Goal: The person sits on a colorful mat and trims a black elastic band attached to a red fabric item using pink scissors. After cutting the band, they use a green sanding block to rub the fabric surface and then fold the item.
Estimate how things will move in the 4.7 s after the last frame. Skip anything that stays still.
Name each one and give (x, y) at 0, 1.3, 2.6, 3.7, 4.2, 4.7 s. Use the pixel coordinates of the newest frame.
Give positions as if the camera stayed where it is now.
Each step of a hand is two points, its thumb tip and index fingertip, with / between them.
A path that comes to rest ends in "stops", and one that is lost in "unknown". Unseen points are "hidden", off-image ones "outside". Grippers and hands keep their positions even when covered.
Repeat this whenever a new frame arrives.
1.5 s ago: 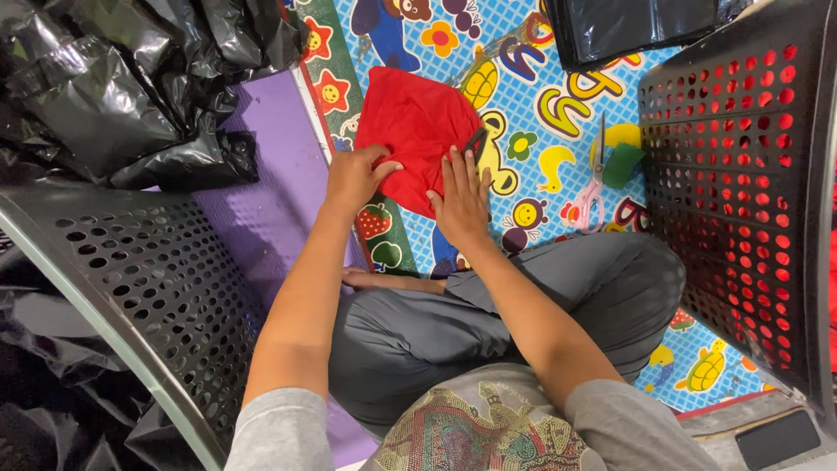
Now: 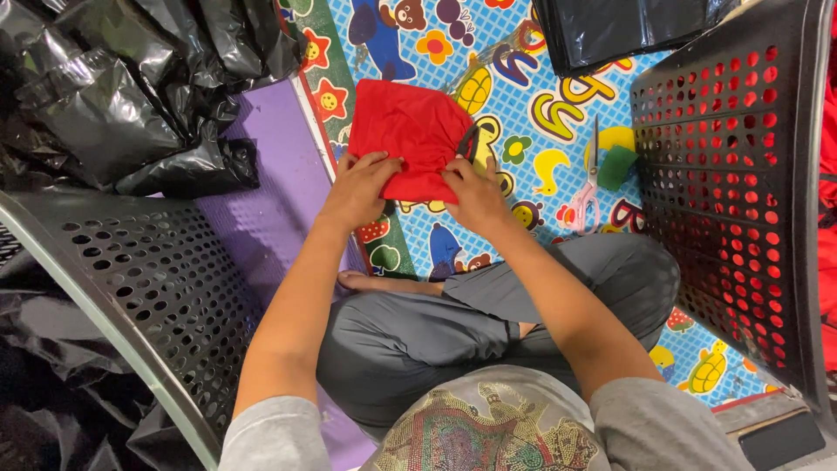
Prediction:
left hand: (382, 201)/(400, 170) (370, 129)/(374, 128) (353, 118)/(354, 111) (430, 148)/(434, 113) (402, 132)/(397, 96) (425, 138)/(427, 97)
right hand: (445, 197)/(443, 173) (459, 143)/(477, 124) (447, 117)/(455, 122) (461, 136)/(476, 116) (431, 163)/(447, 127) (429, 165)/(444, 129)

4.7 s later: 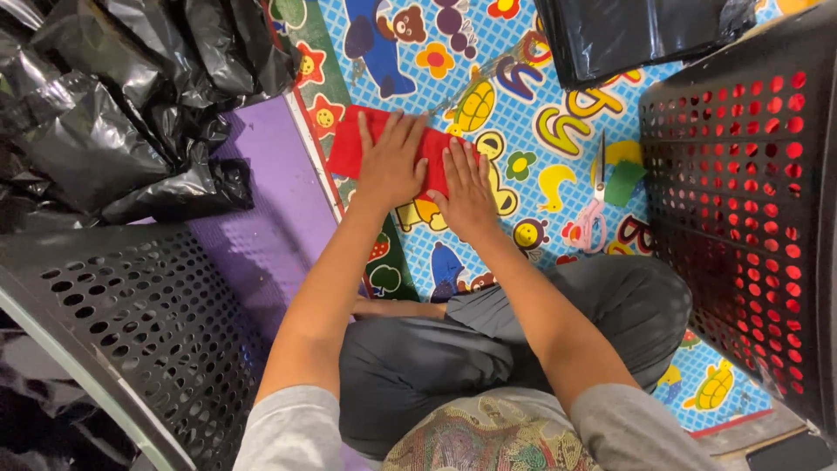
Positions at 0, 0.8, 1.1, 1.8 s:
red fabric item with black elastic band: (403, 153) (435, 160) (427, 174) (422, 174)
left hand: (424, 161)/(425, 117) (432, 165)/(432, 163) (411, 189)/(419, 185) (429, 226)/(424, 208)
right hand: (429, 187)/(444, 148) (455, 191)/(476, 149) (453, 220)/(438, 218) (432, 217)/(435, 181)

